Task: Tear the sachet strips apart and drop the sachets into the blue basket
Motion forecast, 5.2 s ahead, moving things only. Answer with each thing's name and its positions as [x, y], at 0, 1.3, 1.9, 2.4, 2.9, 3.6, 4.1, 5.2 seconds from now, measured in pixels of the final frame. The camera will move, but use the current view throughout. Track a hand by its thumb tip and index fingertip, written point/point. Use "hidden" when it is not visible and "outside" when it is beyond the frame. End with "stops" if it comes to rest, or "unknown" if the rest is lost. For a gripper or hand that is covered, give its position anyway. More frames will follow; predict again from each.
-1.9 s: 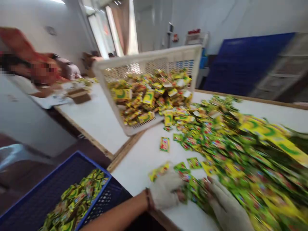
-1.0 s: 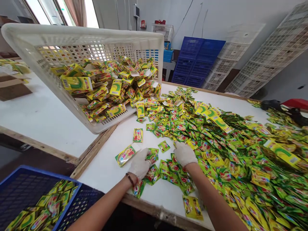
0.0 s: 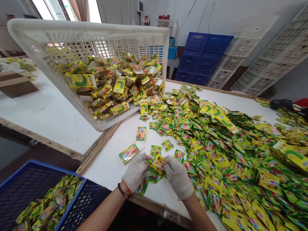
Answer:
small yellow printed carton: [129, 153] [146, 165] [153, 168] [162, 175] [168, 187] [167, 189] [169, 188] hidden
left hand: [152, 163]/[150, 159] [141, 170]/[146, 159] [145, 170]/[152, 158] [162, 171]/[158, 172] [161, 180]/[159, 171] [163, 174]/[160, 179] [162, 177]/[160, 183] [122, 169]/[126, 169]
right hand: [164, 161]/[161, 163] [157, 161]/[156, 163] [159, 166]/[159, 171] [173, 167]/[171, 163] [170, 182]/[170, 178] [170, 178]/[167, 179] [171, 182]/[167, 184] [206, 204]/[197, 194]

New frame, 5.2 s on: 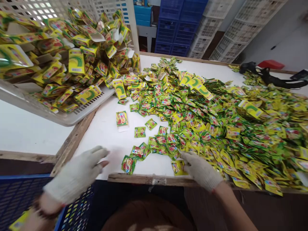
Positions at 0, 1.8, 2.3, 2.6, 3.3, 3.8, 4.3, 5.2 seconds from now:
small yellow printed carton: [122, 119] [122, 119] [123, 134] [134, 150] [142, 152] [145, 161] [146, 165] [143, 166]
bunch of yellow and green sachets: [180, 167] [152, 147] [151, 144] [148, 148] [151, 146] hidden hidden hidden
left hand: [103, 160]/[108, 159] [134, 138]/[138, 134] [119, 138]/[124, 130] [131, 156]/[133, 146] [139, 157]/[140, 146] [147, 154]/[141, 147] [145, 154]/[144, 146] [140, 157]/[144, 157]
right hand: [187, 165]/[180, 159] [153, 144]/[152, 142] [151, 141]/[151, 143] [147, 146]/[146, 144] [150, 152]/[149, 157] [155, 149]/[153, 146] [152, 153]/[150, 149] [150, 159]/[146, 156]

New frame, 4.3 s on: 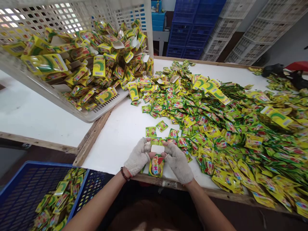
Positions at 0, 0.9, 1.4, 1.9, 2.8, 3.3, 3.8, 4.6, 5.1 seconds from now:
small yellow printed carton: [133, 91] [133, 91] [133, 91] [133, 91] [133, 91] [136, 113] [138, 138] [150, 151] [152, 161]
bunch of yellow and green sachets: hidden hidden [136, 159] [146, 150] [157, 143] [157, 139] [162, 136] [157, 148] hidden
left hand: [156, 153]/[154, 146] [152, 156]/[155, 157] [126, 158]/[126, 158] [149, 152]/[147, 145] [148, 121]/[146, 121] [137, 90]/[136, 88] [136, 144]/[137, 133] [144, 155]/[149, 143] [153, 154]/[154, 148]
right hand: [163, 153]/[161, 149] [161, 159]/[157, 156] [201, 145]/[203, 142] [204, 149]/[203, 150] [156, 144]/[155, 143] [159, 140]/[158, 134] [163, 135]/[163, 133] [159, 148]/[158, 152] [157, 152]/[156, 152]

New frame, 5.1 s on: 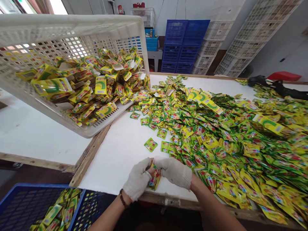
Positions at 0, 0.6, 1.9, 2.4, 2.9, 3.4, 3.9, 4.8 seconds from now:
small yellow printed carton: [106, 110] [106, 110] [106, 110] [106, 110] [106, 110] [106, 110] [106, 110] [139, 155]
green sachet: [151, 145] [151, 145] [151, 145] [146, 149] [152, 160] [151, 160] [149, 154] [150, 152]
yellow sachet: hidden hidden [188, 131] [187, 137] [156, 164] [155, 163] [153, 153] [153, 153]
left hand: [154, 169]/[155, 162] [150, 165]/[149, 160] unknown
right hand: [159, 167]/[157, 166] [158, 165]/[156, 161] [188, 133]/[189, 130] [185, 139]/[186, 139] [160, 165]/[160, 167] [158, 156]/[158, 159] [153, 151]/[152, 150] [153, 149]/[153, 150]

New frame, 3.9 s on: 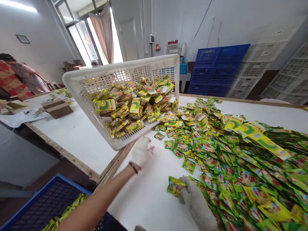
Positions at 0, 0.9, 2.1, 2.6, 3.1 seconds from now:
small yellow printed carton: [135, 126] [161, 184] [167, 207] [167, 208] [163, 207]
yellow sachet: [177, 187] [178, 187] hidden hidden [181, 203]
left hand: [151, 149]/[151, 145] [160, 190]/[161, 178] [161, 189]/[163, 190] [159, 190]/[163, 192] [157, 188]/[158, 192]

